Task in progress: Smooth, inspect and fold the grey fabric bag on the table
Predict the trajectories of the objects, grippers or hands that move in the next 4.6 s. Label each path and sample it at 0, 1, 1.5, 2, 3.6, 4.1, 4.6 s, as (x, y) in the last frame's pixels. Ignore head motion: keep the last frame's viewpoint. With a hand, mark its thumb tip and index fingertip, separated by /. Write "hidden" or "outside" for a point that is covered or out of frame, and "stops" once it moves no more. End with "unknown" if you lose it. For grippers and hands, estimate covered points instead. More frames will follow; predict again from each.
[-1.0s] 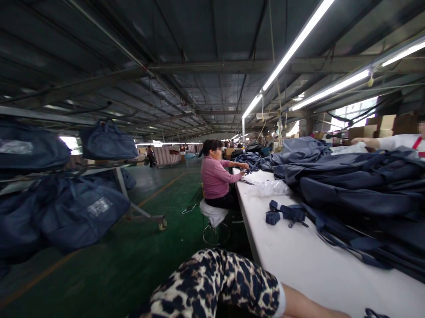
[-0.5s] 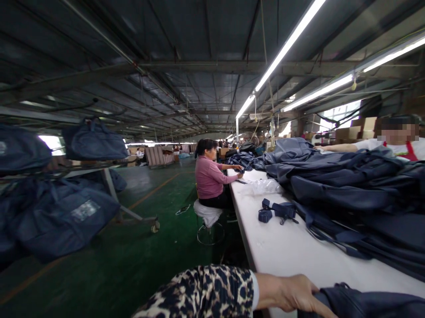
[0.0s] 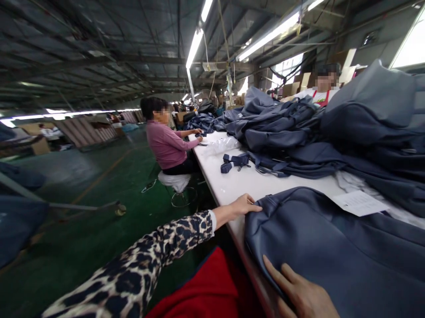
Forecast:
grey fabric bag: (339, 252) (384, 283) (408, 310) (345, 279) outside outside outside
right hand: (284, 290)/(264, 259) outside outside unknown

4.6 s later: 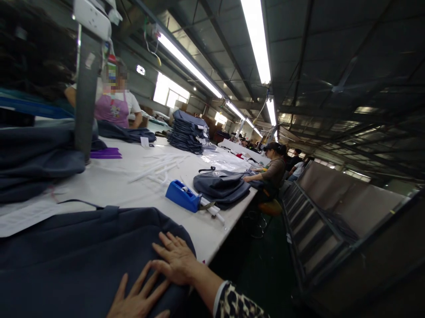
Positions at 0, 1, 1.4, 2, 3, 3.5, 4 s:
grey fabric bag: (90, 263) outside outside (40, 315) (108, 135) outside outside
left hand: (163, 305)/(172, 276) outside outside outside unknown
right hand: (151, 264)/(150, 243) (153, 263)/(150, 244) (143, 270)/(141, 253) (115, 311)/(103, 316) (172, 186)/(179, 174) (92, 246)/(95, 215) (81, 212)/(90, 201)

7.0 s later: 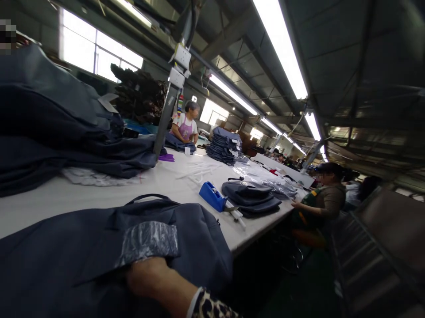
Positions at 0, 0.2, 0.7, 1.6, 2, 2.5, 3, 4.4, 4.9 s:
grey fabric bag: (121, 260) (131, 253) (104, 276) (148, 258) (152, 257) (153, 256) (152, 256) hidden hidden

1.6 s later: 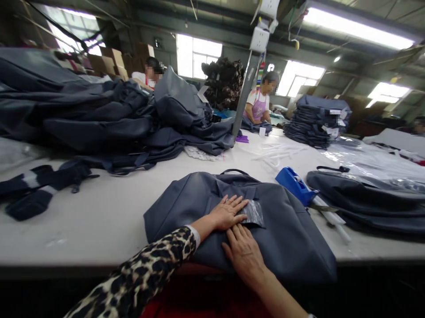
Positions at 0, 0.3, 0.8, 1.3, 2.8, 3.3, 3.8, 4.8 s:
grey fabric bag: (234, 225) (237, 226) (237, 225) (235, 224) hidden hidden (237, 198) (240, 231)
left hand: (243, 220)/(243, 207) (246, 218)/(248, 202) (247, 219)/(248, 202) (240, 193)/(242, 188) unknown
right hand: (226, 242)/(225, 228) (256, 236)/(252, 216) (266, 216)/(263, 201) (256, 188)/(260, 184) unknown

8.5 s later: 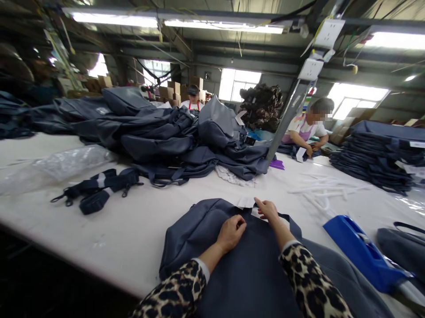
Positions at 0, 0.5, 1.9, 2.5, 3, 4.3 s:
grey fabric bag: (256, 265) (252, 266) (259, 270) (251, 264) (256, 268) (249, 271)
bunch of paper hang tags: (248, 205) (245, 208) (240, 233) (237, 223) (237, 229) (235, 232)
left hand: (246, 224)/(246, 228) (233, 207)/(241, 208) (238, 234)/(238, 212) (232, 225)/(237, 211) (234, 229)/(239, 223) (275, 259)/(275, 232)
right hand: (254, 199)/(255, 205) (252, 203)/(252, 201) (266, 225)/(267, 224) (246, 204)/(252, 205) (266, 207)/(277, 207) (284, 234)/(282, 228)

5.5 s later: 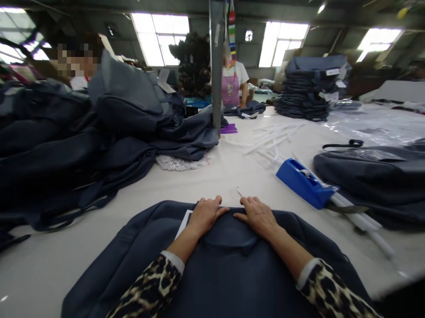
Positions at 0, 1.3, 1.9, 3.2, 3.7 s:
grey fabric bag: (219, 269) (214, 268) (203, 277) (230, 273) (221, 272)
left hand: (227, 208)/(221, 204) (211, 198)/(201, 203) (212, 203)/(210, 192) (184, 253)/(187, 229) (183, 253)/(189, 229)
right hand: (235, 214)/(241, 205) (380, 295)/(357, 271) outside/(313, 294) (193, 313)/(197, 261) outside/(188, 278)

